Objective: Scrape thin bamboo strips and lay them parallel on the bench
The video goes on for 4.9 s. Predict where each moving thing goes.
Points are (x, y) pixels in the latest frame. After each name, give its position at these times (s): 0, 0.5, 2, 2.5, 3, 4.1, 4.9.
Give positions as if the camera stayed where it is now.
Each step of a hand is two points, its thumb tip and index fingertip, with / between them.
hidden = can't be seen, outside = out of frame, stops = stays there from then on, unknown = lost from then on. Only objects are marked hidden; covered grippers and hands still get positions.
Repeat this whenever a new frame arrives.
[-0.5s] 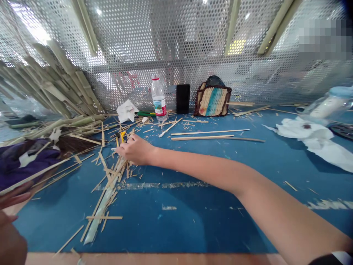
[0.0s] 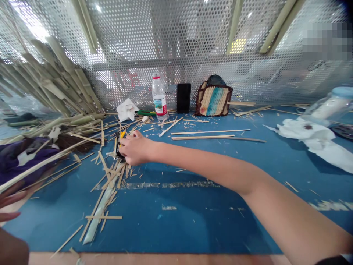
wide flat bamboo strip: hidden hidden (219, 157) (221, 152) (227, 151) (234, 142) (230, 143)
right hand: (126, 157)/(126, 156) (161, 135)/(154, 137) (222, 157)/(218, 160) (221, 157)/(216, 158) (222, 157)/(220, 162) (221, 154)/(221, 156) (220, 155)/(219, 158)

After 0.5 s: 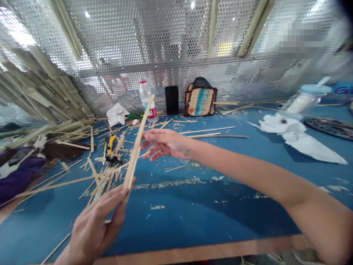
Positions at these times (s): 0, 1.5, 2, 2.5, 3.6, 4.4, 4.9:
wide flat bamboo strip: hidden (205, 155) (206, 150) (212, 149) (218, 140) (214, 141) (235, 142)
right hand: (144, 138)/(138, 140) (205, 155)/(202, 158) (205, 155)/(201, 156) (205, 154)/(205, 159) (205, 152)/(205, 154) (204, 153)/(204, 156) (204, 156)/(207, 164)

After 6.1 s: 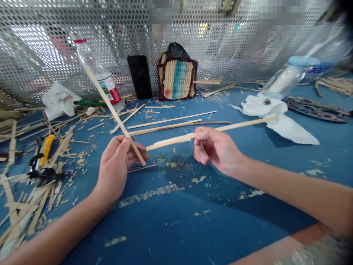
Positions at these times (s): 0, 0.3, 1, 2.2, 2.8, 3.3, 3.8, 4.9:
wide flat bamboo strip: (112, 110) (151, 94) (182, 145) (171, 141) stops
thin pale-tipped bamboo strip: (215, 131) (183, 109) (197, 110) stops
left hand: (130, 138)/(132, 142) (140, 145)/(140, 142) (158, 157)/(158, 153) (137, 146)/(142, 133) (133, 145)/(137, 141) (134, 141)/(134, 142) (136, 143)/(136, 138) unknown
right hand: (197, 134)/(200, 140) (194, 93)/(189, 105) (178, 150)/(174, 149) (185, 132)/(178, 129) (185, 133)/(176, 132) (185, 133)/(179, 133) stops

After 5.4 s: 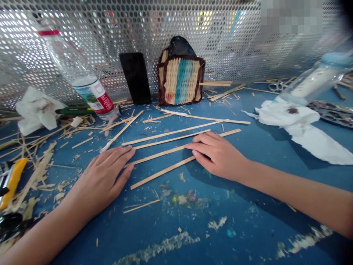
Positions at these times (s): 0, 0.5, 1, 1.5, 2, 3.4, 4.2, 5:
long curved bamboo strip: (182, 148) (182, 148) (182, 148) (182, 148) (181, 147) (181, 144) (179, 138) (182, 148)
left hand: (133, 170)/(136, 151) (130, 170)/(136, 154) (134, 174)/(139, 153) (134, 175)/(142, 154) (134, 172)/(141, 153) (125, 167)/(129, 159) (125, 170)/(131, 159) (124, 162)/(126, 157)
right hand: (195, 153)/(186, 150) (196, 149)/(187, 145) (196, 153)/(187, 149) (192, 157)/(185, 149) (191, 158)/(184, 147) (189, 164)/(180, 144) (194, 165)/(186, 160) (193, 156)/(184, 148)

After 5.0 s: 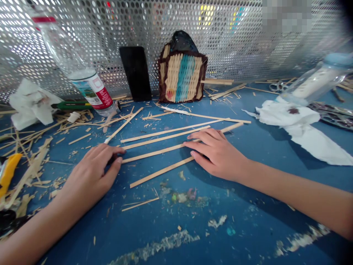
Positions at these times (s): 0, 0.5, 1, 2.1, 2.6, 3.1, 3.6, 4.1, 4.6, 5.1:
wide flat bamboo strip: (178, 164) (178, 164) (178, 164) (177, 158) (175, 147) (175, 148) (175, 148) (173, 153) stops
left hand: (122, 160)/(125, 154) (124, 165)/(131, 156) (123, 165)/(129, 159) (133, 180)/(138, 172) (126, 170)/(132, 167) (124, 168)/(135, 167) (122, 170)/(138, 165) (120, 169)/(126, 169) (117, 167)/(125, 167) (126, 163)/(129, 158)
right hand: (194, 154)/(184, 146) (195, 151)/(187, 142) (196, 151)/(187, 143) (200, 151)/(196, 154) (196, 157)/(184, 152) (193, 156)/(182, 146) (195, 153)/(184, 146) (197, 152)/(191, 150) (197, 152)/(191, 149) (195, 151)/(188, 143)

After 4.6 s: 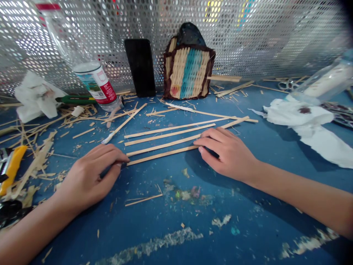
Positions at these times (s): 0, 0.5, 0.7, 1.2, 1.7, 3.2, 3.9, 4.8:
thin pale-tipped bamboo strip: (211, 114) (211, 114) (211, 114) (211, 114) (211, 114) (211, 114) (199, 110) (204, 113)
left hand: (121, 162)/(128, 162) (130, 158)/(132, 153) (130, 158)/(133, 153) (124, 153)/(126, 144) (125, 153)/(129, 144) (125, 152)/(129, 138) (118, 149)/(124, 139) (124, 149)/(123, 138)
right hand: (202, 149)/(195, 147) (200, 148)/(192, 141) (199, 149)/(193, 141) (197, 147)/(191, 131) (198, 145)/(192, 133) (198, 140)/(194, 123) (195, 113)/(197, 108) (199, 118)/(195, 115)

